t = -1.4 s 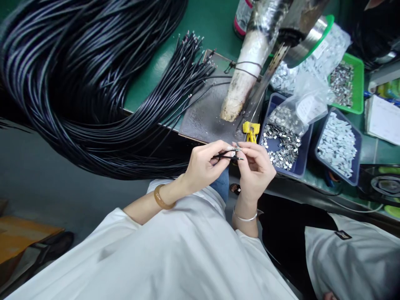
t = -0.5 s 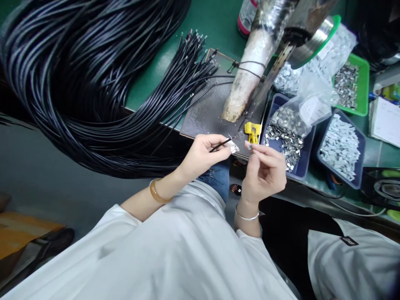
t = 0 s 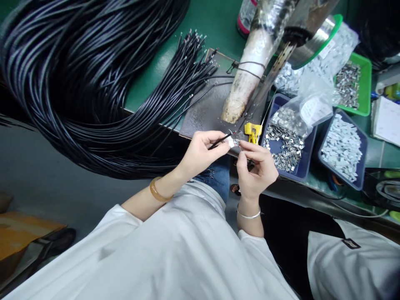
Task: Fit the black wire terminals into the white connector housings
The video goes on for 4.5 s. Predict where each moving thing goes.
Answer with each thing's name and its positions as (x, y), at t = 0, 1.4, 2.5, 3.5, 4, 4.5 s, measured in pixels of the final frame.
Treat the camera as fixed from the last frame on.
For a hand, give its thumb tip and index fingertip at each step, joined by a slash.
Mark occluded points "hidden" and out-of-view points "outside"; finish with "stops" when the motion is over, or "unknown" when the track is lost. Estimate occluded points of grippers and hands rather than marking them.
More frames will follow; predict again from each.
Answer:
black cable: (219, 142) (220, 132) (222, 145) (221, 136) (220, 141) (220, 143)
small metal connector: (238, 142) (238, 134) (239, 148) (240, 134) (240, 139) (231, 149)
left hand: (238, 148)/(235, 148) (232, 138)/(235, 141) (235, 154)/(229, 155) (233, 138)/(237, 141) (234, 145)/(234, 147) (234, 151)/(231, 159)
right hand: (240, 154)/(242, 154) (239, 144)/(239, 143) (239, 150)/(240, 154) (238, 141)/(239, 140) (244, 143)/(245, 143) (232, 155)/(234, 152)

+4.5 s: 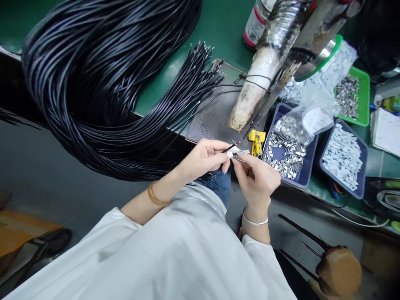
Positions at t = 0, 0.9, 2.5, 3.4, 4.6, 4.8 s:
black cable: (226, 149) (225, 143) (222, 174) (235, 163) (228, 160) (227, 162)
small metal connector: (236, 155) (245, 142) hidden hidden (260, 159) (244, 157)
left hand: (240, 157)/(236, 165) (239, 146)/(241, 148) (228, 176)/(221, 189) (254, 177)/(251, 172) (251, 165)/(240, 163) (248, 164)/(242, 164)
right hand: (237, 161)/(239, 158) (244, 151)/(246, 152) unknown

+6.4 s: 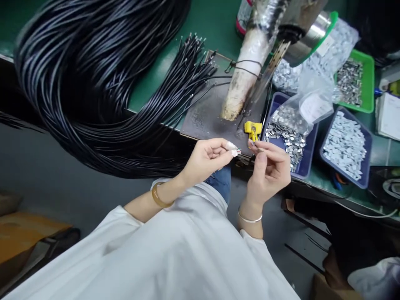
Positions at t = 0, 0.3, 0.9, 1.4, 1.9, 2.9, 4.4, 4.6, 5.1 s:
black cable: (224, 152) (220, 151) (216, 140) (218, 133) (217, 133) (220, 143) (220, 140) (220, 138) (221, 135)
small metal connector: (251, 144) (242, 147) (237, 138) (238, 131) (238, 132) (239, 145) (239, 137) (238, 133) (240, 130)
left hand: (242, 154)/(237, 154) (236, 153)/(234, 154) (236, 141)/(235, 143) (237, 134)/(233, 137) (235, 134)/(232, 138) (232, 147)/(236, 147) (234, 142)/(232, 145) (232, 140)/(232, 141) (237, 137)/(233, 138)
right hand: (259, 154)/(257, 152) (249, 155)/(250, 155) (238, 151)/(239, 153) (239, 144)/(239, 145) (238, 144)/(239, 146) (249, 145)/(251, 143) (242, 149)/(245, 147) (239, 147)/(240, 147) (240, 144)/(242, 145)

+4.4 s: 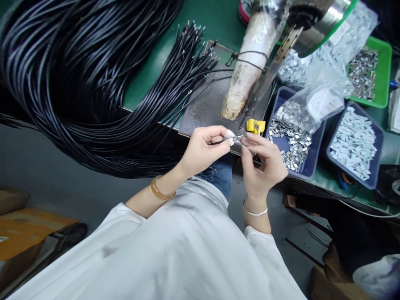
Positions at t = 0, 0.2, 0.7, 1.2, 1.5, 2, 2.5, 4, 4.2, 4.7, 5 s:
left hand: (235, 143)/(233, 146) (233, 140)/(233, 142) (238, 137)/(234, 138) (237, 137)/(234, 138) (239, 139)/(234, 139) (238, 148)/(233, 150) (237, 138)/(235, 140) (235, 143)/(234, 147) (235, 137)/(233, 143) (237, 136)/(238, 138) (234, 144)/(237, 149)
right hand: (243, 150)/(247, 148) (240, 148)/(242, 148) (242, 145)/(244, 146) (242, 146)/(244, 149) (240, 148)/(243, 151) (246, 150)/(249, 151) (240, 145)/(242, 144) (243, 149)/(243, 149) (239, 146)/(240, 145) (239, 144)/(241, 145) (252, 150)/(251, 151)

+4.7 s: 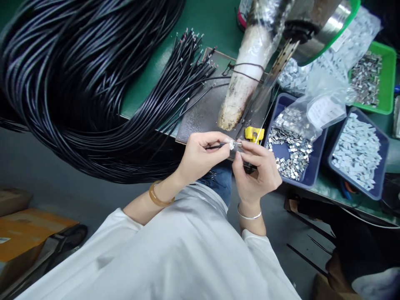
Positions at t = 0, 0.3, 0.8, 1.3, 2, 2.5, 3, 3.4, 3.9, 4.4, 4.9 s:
black cable: (216, 147) (217, 154) (156, 143) hidden hidden hidden hidden hidden hidden hidden hidden
black cable: hidden hidden hidden (60, 125) (236, 167) (225, 165) (229, 166) (218, 158) (215, 152) (217, 145) (216, 143)
small metal connector: (239, 143) (240, 153) hidden hidden hidden hidden hidden hidden hidden hidden hidden
small metal connector: hidden hidden hidden hidden (268, 160) (245, 161) (241, 163) (249, 149) (236, 149) (239, 143) (238, 140)
left hand: (235, 146)/(236, 148) (232, 154)/(235, 158) (163, 148)/(166, 142) (91, 135)/(96, 128) (246, 172)/(245, 171) (243, 170)/(241, 171) (236, 168)/(234, 175) (236, 159)/(233, 162) (233, 153)/(232, 156) (233, 147)/(234, 150) (233, 143)/(234, 148)
right hand: (237, 154)/(239, 156) (250, 161)/(249, 163) (283, 152)/(288, 156) (276, 148)/(282, 149) (275, 165)/(275, 168) (245, 164)/(245, 163) (242, 166)/(240, 168) (257, 162)/(253, 159) (238, 161)/(241, 162) (239, 155)/(239, 157) (237, 155)/(238, 156)

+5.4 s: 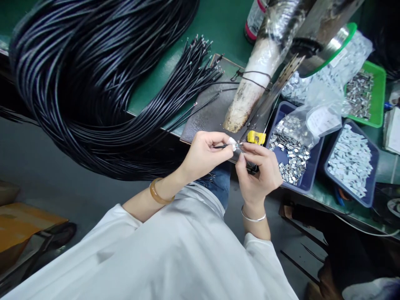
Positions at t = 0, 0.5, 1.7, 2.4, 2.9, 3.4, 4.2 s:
black cable: (221, 147) (221, 144) (220, 144) (217, 155) (216, 156) (220, 150) (220, 148)
small metal connector: (241, 145) (242, 144) (243, 141) (244, 155) (235, 157) (240, 146) (240, 145)
left hand: (234, 147)/(235, 153) (237, 145)/(238, 150) (236, 145)/(239, 147) (235, 158)/(235, 161) (231, 161)/(229, 163) (235, 152)/(235, 154) (234, 149)/(237, 150)

